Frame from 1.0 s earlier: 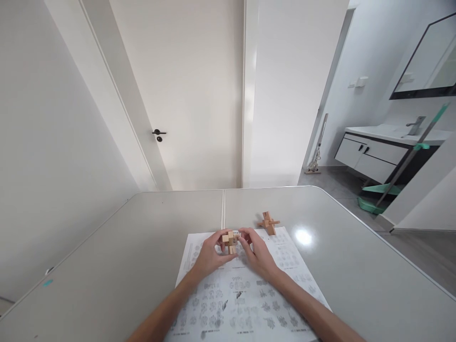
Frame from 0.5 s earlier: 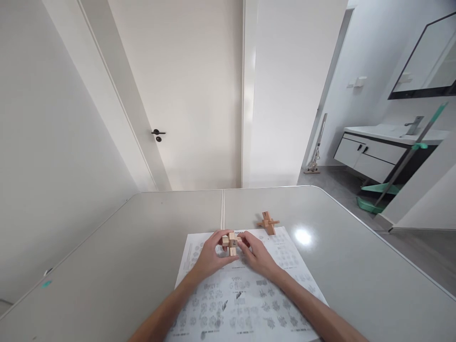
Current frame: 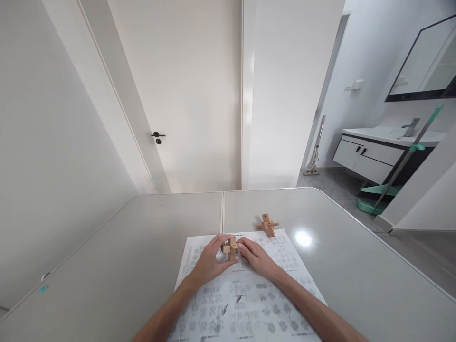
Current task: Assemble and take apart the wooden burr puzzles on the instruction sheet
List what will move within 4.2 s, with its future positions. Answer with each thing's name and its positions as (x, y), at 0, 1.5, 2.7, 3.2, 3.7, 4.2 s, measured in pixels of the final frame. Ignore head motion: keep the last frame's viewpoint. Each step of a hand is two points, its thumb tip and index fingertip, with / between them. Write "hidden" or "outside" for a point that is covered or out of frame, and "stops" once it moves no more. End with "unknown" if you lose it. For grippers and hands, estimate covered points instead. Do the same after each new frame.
light wooden burr puzzle: (230, 249) (242, 232) (253, 225) stops
left hand: (237, 261)/(236, 239) (230, 246)/(227, 229) (230, 247)/(232, 239) (232, 248)/(233, 252) stops
right hand: (239, 243)/(240, 254) (245, 229)/(247, 242) (243, 233)/(246, 241) (248, 227)/(250, 240) (255, 224)/(255, 237) (261, 221)/(259, 235)

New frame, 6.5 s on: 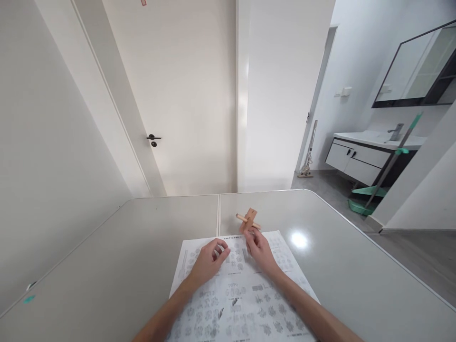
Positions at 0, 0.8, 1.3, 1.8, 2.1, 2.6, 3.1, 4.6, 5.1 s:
brown notched wooden puzzle slat: hidden (223, 242) (225, 246) (225, 249) (224, 247) (223, 247) (223, 241) (205, 226) (207, 242)
brown notched wooden puzzle slat: hidden (226, 245) (227, 248) (228, 250) (227, 247) (227, 248) (228, 242) (231, 231) (229, 234)
brown slotted wooden puzzle slat: hidden (224, 246) (228, 249) (230, 253) (229, 250) (230, 250) (230, 240) (234, 235) (232, 238)
left hand: (228, 249)/(227, 250) (229, 258)/(224, 233) (233, 264)/(225, 234) (235, 266)/(224, 235) (233, 264)/(225, 233) (234, 267)/(227, 234) (228, 253)/(227, 242) (203, 229)/(209, 227) (197, 241)/(203, 241)

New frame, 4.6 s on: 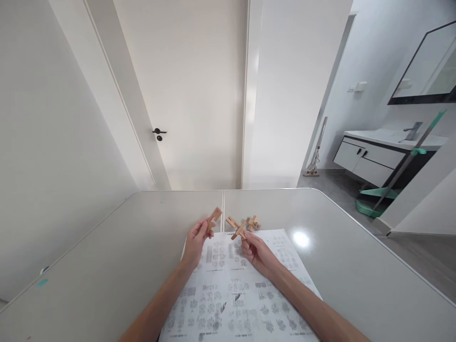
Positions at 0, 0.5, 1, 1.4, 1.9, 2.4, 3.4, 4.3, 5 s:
brown notched wooden puzzle slat: (213, 219) (213, 236) (205, 236) (205, 236) (205, 236) (205, 236) (205, 236) (205, 236) hidden
brown notched wooden puzzle slat: (235, 226) (233, 229) (231, 230) (224, 241) (224, 240) (227, 238) (226, 236) (225, 247) (213, 245)
brown slotted wooden puzzle slat: (238, 231) (236, 233) (235, 234) (229, 244) (232, 244) (236, 243) (239, 247) (234, 249) (219, 242)
left hand: (207, 223)/(213, 222) (201, 235)/(206, 235) (204, 229)/(207, 229) (220, 231)/(222, 238) (220, 232)/(223, 238) (220, 230)/(223, 236) (218, 232)/(218, 235) (209, 230)/(211, 224) (224, 250)/(223, 230)
right hand: (247, 232)/(246, 242) (245, 233)/(244, 244) (243, 234)/(243, 246) (238, 242)/(235, 245) (238, 245)/(234, 239) (241, 240)/(237, 238) (239, 241)/(239, 233) (240, 246)/(237, 240) (237, 257)/(228, 251)

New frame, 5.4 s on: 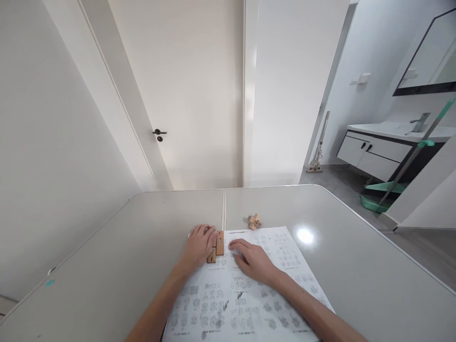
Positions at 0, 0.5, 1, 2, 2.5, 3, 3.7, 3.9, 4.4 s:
light wooden burr puzzle: (254, 222) (254, 222) (254, 222) (254, 222) (254, 222) (247, 225) (228, 248) stops
brown notched wooden puzzle slat: hidden (202, 253) hidden hidden hidden (189, 242) stops
brown notched wooden puzzle slat: (212, 254) (212, 255) (213, 252) (209, 245) (204, 237) (201, 237) (197, 238) stops
brown slotted wooden puzzle slat: (220, 243) (220, 243) (220, 244) (214, 242) (207, 235) (206, 234) stops
left hand: (215, 234)/(217, 230) (208, 227)/(209, 235) (228, 269)/(227, 231) (222, 249)/(220, 234) (216, 239)/(210, 227) (221, 237)/(220, 230) (234, 262)/(236, 240) (236, 267)/(239, 244) (238, 263)/(235, 239)
right hand: (239, 256)/(231, 252) (239, 255)/(232, 254) (239, 256)/(232, 254) (239, 256)/(232, 255) (248, 235)/(250, 223) (248, 231)/(249, 229) (236, 254)/(232, 258) (235, 259)/(233, 264) (235, 254)/(232, 254)

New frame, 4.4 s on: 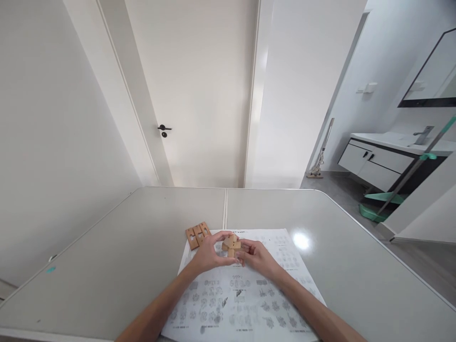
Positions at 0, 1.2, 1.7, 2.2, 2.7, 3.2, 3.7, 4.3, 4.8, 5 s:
light wooden burr puzzle: (232, 246) (232, 237) (233, 241) (234, 243) (237, 249) (231, 252) (219, 229) (214, 236) stops
left hand: (238, 261)/(237, 237) (222, 226)/(226, 227) (234, 248)/(234, 231) (233, 252)/(231, 232) (240, 271)/(239, 238) (238, 267)/(240, 244) (225, 235)/(221, 221) (220, 242)/(218, 226) (194, 224)/(192, 218) (188, 222)/(189, 220)
right hand: (236, 251)/(232, 252) (235, 255)/(237, 237) (238, 241)/(236, 243) (247, 229)/(243, 236) (244, 237)/(242, 240) (242, 240)/(239, 239) (241, 243)/(238, 242) (242, 246)/(237, 245) stops

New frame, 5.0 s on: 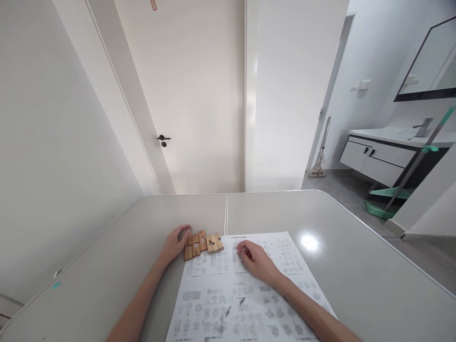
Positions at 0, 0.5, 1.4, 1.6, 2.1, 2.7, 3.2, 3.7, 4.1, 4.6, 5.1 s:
brown notched wooden puzzle slat: (188, 249) (188, 248) (189, 245) (189, 245) (184, 254) (206, 283) (226, 271) (243, 261) (241, 261) hidden hidden
brown notched wooden puzzle slat: (196, 244) (196, 244) (195, 244) (196, 244) (190, 253) (215, 280) (250, 265) (250, 262) (250, 262) (250, 262) (249, 259)
brown slotted wooden puzzle slat: (203, 240) (203, 240) (202, 240) (202, 241) (195, 248) (218, 275) (257, 263) (261, 264) (262, 271) (266, 269) (267, 262)
left hand: (190, 231)/(191, 228) (198, 237)/(198, 229) (203, 256)/(200, 233) (204, 251)/(201, 233) (199, 258)/(193, 242) (223, 296)/(221, 261) (265, 283)/(260, 251) (251, 282)/(249, 248) (242, 276)/(250, 249) (248, 275)/(253, 264) (258, 275)/(253, 257)
right hand: (243, 252)/(239, 253) (244, 253)/(238, 255) (243, 253)/(238, 254) (244, 254)/(238, 254) (245, 253)/(240, 254) (243, 248)/(240, 250) (253, 236)/(249, 238) (253, 249)/(253, 246) (257, 257)/(257, 252) (259, 258)/(256, 253) (259, 255)/(256, 245)

